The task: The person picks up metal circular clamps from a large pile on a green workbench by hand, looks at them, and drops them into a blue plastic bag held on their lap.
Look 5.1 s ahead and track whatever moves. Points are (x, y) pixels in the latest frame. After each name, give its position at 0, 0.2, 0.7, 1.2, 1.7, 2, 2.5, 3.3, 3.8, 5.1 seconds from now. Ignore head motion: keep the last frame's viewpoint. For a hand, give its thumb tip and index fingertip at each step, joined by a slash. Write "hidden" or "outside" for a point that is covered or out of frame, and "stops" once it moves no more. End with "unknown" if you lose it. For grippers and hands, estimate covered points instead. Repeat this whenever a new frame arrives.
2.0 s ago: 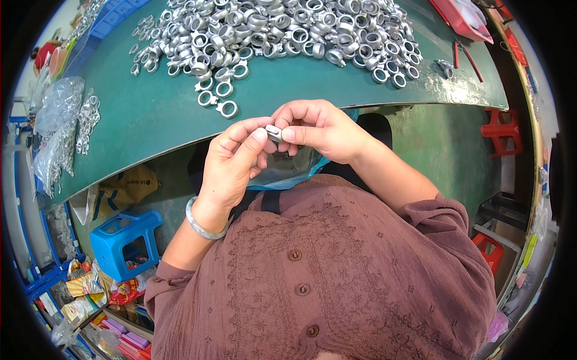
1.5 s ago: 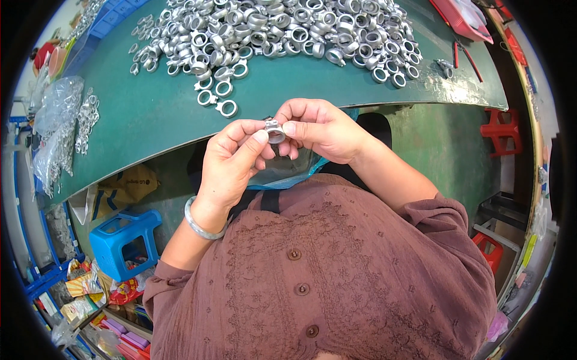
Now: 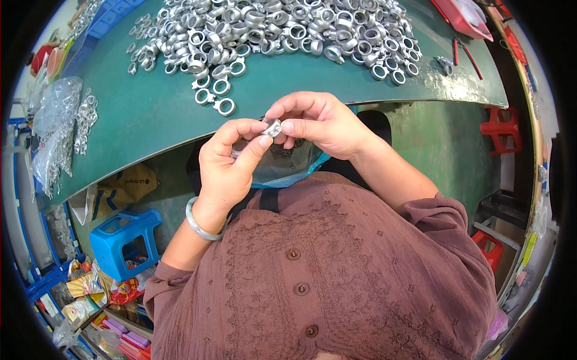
small bunch of silver metal clamps: hidden (235, 155) (239, 151) (238, 149) (236, 150) (235, 149) (243, 152) (254, 157) (252, 157) hidden
left hand: (267, 140)/(264, 126) (267, 142)/(264, 128) (267, 143)/(263, 130) (266, 142)/(256, 113) (265, 141)/(258, 116) (263, 141)/(257, 116) (259, 133)/(263, 117) (255, 125)/(272, 130) (252, 125)/(267, 136) (257, 131)/(270, 131)
right hand: (285, 124)/(272, 117) (287, 125)/(272, 116) (287, 126)/(271, 115) (288, 131)/(269, 99) (287, 133)/(270, 107) (286, 133)/(271, 102) (283, 134)/(277, 120) (282, 134)/(270, 115) (286, 127)/(271, 116) (290, 126)/(265, 108)

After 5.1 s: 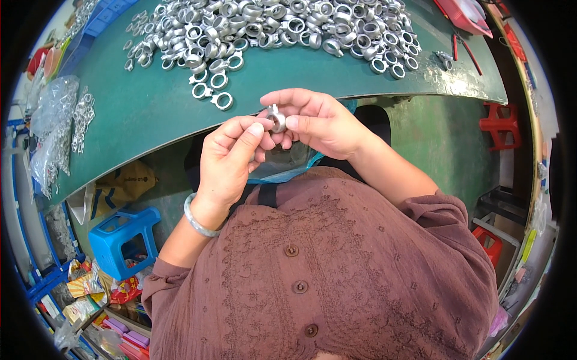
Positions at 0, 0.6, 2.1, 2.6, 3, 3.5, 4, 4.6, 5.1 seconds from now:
silver metal ring clamp: (276, 121) (284, 116) (229, 114) (227, 117) (226, 118) (227, 119) (224, 126) stops
small bunch of silver metal clamps: hidden (235, 145) (223, 151) (225, 152) (224, 153) (215, 152) (206, 151) stops
left hand: (255, 125)/(269, 125) (228, 117)/(245, 119) (219, 126)/(226, 121) (221, 126)/(230, 120) (221, 126)/(229, 125) (223, 126)/(228, 128) (225, 132)/(220, 127) (234, 135)/(218, 128) (234, 136)/(220, 126)
right hand: (288, 119)/(264, 101) (301, 108)/(270, 96) (236, 122)/(229, 106) (234, 125)/(228, 114) (233, 125)/(227, 118) (234, 128)/(225, 120) (238, 129)/(230, 119) (240, 128)/(237, 124) (241, 128)/(237, 124)

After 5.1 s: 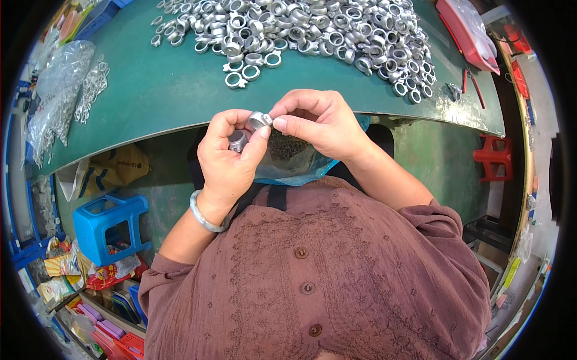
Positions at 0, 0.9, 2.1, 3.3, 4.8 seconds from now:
silver metal ring clamp: (259, 121) (259, 119) (268, 123) (265, 122) (275, 118)
small bunch of silver metal clamps: (238, 140) (236, 141) (254, 147) (251, 144) (258, 131)
left hand: (266, 129)/(253, 117) (264, 130)/(249, 113) (252, 117)/(269, 125) (249, 115)/(266, 121) (272, 135)/(276, 110)

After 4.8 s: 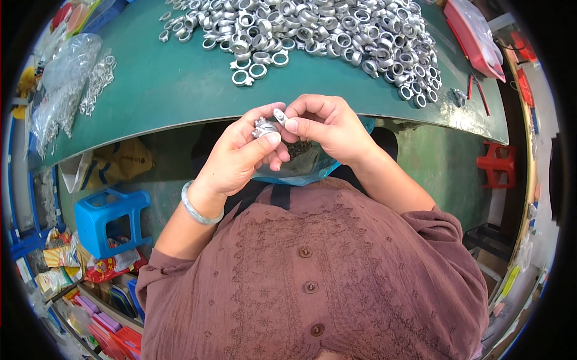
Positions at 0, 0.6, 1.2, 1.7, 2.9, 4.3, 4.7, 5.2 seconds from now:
silver metal ring clamp: (280, 117) (279, 126) (279, 128) (285, 123) (292, 124) (288, 132) stops
left hand: (277, 134)/(282, 109) (284, 149)/(283, 113) (278, 148)/(283, 114) (275, 146)/(276, 107) (286, 138)/(284, 120) (289, 136)/(286, 132) (289, 136)/(287, 132) (286, 132)/(284, 128)
right hand: (291, 122)/(287, 123) (289, 132)/(288, 130) (289, 134)/(290, 131) (292, 123)/(288, 124) (304, 116)/(294, 120) (293, 124)/(286, 126) (298, 120)/(290, 127) (300, 119)/(288, 124)

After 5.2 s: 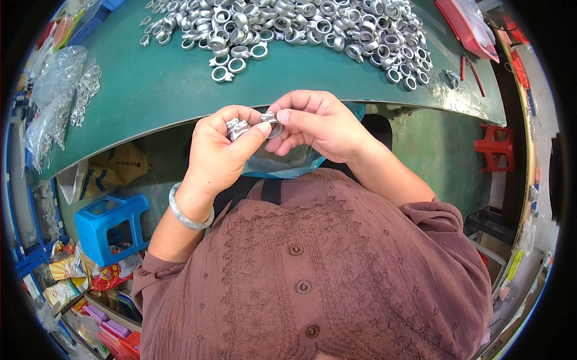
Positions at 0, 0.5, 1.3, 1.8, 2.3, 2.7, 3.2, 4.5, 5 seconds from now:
small bunch of silver metal clamps: (237, 130) (238, 131) (235, 129) (236, 134) (239, 138) (240, 140) (242, 136) (247, 145) (247, 147)
left hand: (267, 125)/(266, 121) (268, 127)/(266, 122) (264, 127)/(261, 114) (261, 130)/(267, 121) (271, 135)/(270, 119) (269, 135)/(265, 119) (267, 129)/(272, 121) (239, 114)/(265, 123) (240, 115)/(264, 127)
right hand: (281, 111)/(270, 116) (278, 118)/(270, 120) (280, 126)/(272, 120) (280, 132)/(280, 125) (280, 129)/(278, 118) (280, 129)/(280, 88) (278, 138)/(278, 79) (280, 124)/(276, 102) (281, 121)/(276, 110)

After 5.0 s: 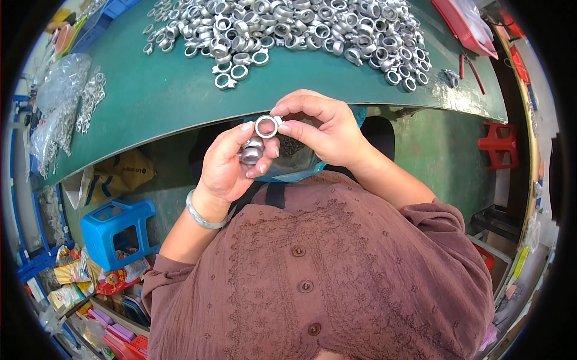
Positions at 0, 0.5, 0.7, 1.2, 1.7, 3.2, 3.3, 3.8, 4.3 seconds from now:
silver metal ring clamp: (267, 126) (270, 127) (270, 128) (271, 127) (270, 129) (272, 135) (273, 136) stops
small bunch of silver metal clamps: (252, 151) (252, 152) (244, 139) (246, 141) (248, 141) (251, 145) stops
left hand: (244, 121)/(267, 132) (254, 128)/(275, 121) (264, 137)/(272, 115) (273, 146)/(267, 106) (278, 147)/(265, 103) (280, 152)/(274, 127) (281, 153)/(274, 129) (283, 158)/(277, 134) (281, 156)/(276, 134)
right hand: (283, 126)/(278, 115) (285, 127)/(280, 117) (287, 125)/(280, 117) (290, 118)/(279, 109) (284, 132)/(274, 102) (282, 124)/(277, 121) (282, 122)/(278, 122) (288, 122)/(283, 124) (287, 123)/(282, 126)

